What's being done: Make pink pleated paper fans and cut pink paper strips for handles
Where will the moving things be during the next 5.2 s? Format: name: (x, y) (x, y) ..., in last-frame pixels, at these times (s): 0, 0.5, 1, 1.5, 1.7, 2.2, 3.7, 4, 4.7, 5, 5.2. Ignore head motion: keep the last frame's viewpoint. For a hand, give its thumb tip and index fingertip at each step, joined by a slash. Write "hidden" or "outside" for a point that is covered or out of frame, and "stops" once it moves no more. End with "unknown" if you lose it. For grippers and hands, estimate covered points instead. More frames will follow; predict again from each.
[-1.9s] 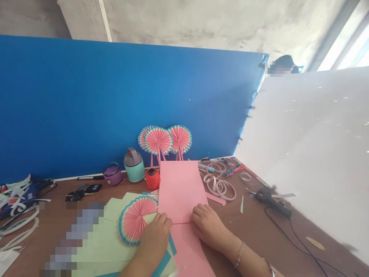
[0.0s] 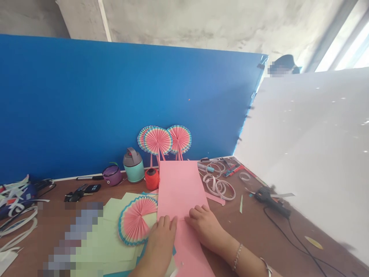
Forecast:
left hand: (169, 233)/(179, 217) (166, 237)/(174, 229) (164, 226)/(172, 225) (168, 218)/(172, 225) (168, 217)/(171, 221) (171, 221)/(178, 217) (163, 223)/(171, 222) (163, 222)/(172, 222) (165, 215)/(171, 219) (168, 223)/(180, 213) (170, 225)/(183, 213)
right hand: (196, 221)/(193, 225) (215, 228)/(208, 231) (211, 216)/(208, 222) (211, 215)/(210, 218) (210, 214)/(209, 216) (207, 218)/(199, 218) (213, 217)/(210, 220) (214, 212)/(211, 218) (213, 211)/(210, 213) (204, 217)/(191, 210) (199, 222)/(185, 212)

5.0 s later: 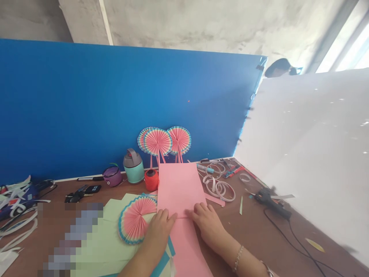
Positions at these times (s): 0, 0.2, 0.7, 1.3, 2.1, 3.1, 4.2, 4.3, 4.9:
pink paper sheet: (180, 190) (181, 190) (182, 190) (180, 190) (174, 195) (153, 174) (152, 176) stops
black-handled scissors: hidden hidden hidden hidden hidden (191, 198) (203, 218) (187, 222) (176, 228)
left hand: (168, 224)/(180, 214) (170, 226)/(183, 214) (158, 227)/(167, 223) (154, 220)/(161, 217) (177, 218)/(171, 233) (154, 201)/(155, 213) unknown
right hand: (204, 218)/(191, 211) (198, 223)/(185, 214) (210, 223)/(205, 225) (208, 215)/(206, 220) (188, 234)/(184, 234) (203, 196)/(197, 198) (207, 226)/(207, 228) (194, 229)/(198, 233) (180, 238)/(177, 236)

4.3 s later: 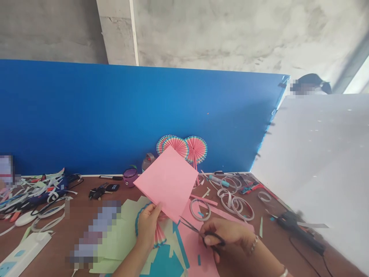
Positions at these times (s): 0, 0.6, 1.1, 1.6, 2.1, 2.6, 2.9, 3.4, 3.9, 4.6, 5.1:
pink paper sheet: (168, 182) (169, 184) (171, 185) (170, 186) (170, 186) (170, 186) (170, 186) (171, 187) (171, 187) (175, 191) (178, 194)
black-handled scissors: (202, 234) (191, 238) (190, 239) (190, 239) (190, 239) (190, 238) (191, 238) (189, 239) stops
right hand: (210, 243)/(213, 249) (196, 249)/(191, 248) (194, 248)/(190, 248) (194, 248)/(190, 249) (195, 249)/(189, 247) (194, 248)/(189, 247) (194, 248)/(189, 247) (192, 250)/(189, 246) (191, 251)/(188, 246) (191, 250)/(189, 247) (189, 252)/(187, 250)

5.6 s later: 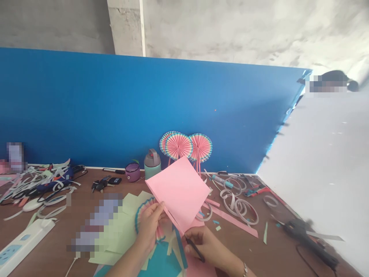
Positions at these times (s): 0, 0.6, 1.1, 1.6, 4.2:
pink paper sheet: (179, 193) (179, 194) (182, 196) (184, 198) (191, 201)
black-handled scissors: (188, 241) (188, 241) (189, 242) (190, 243) (194, 246)
right hand: (187, 251)/(186, 249) (187, 251)/(190, 252) (189, 254)/(187, 253) (187, 254)/(191, 255) (187, 238)/(183, 223)

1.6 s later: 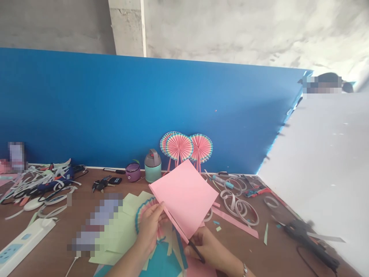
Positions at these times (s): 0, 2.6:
right hand: (187, 254)/(191, 256) (187, 239)/(184, 224)

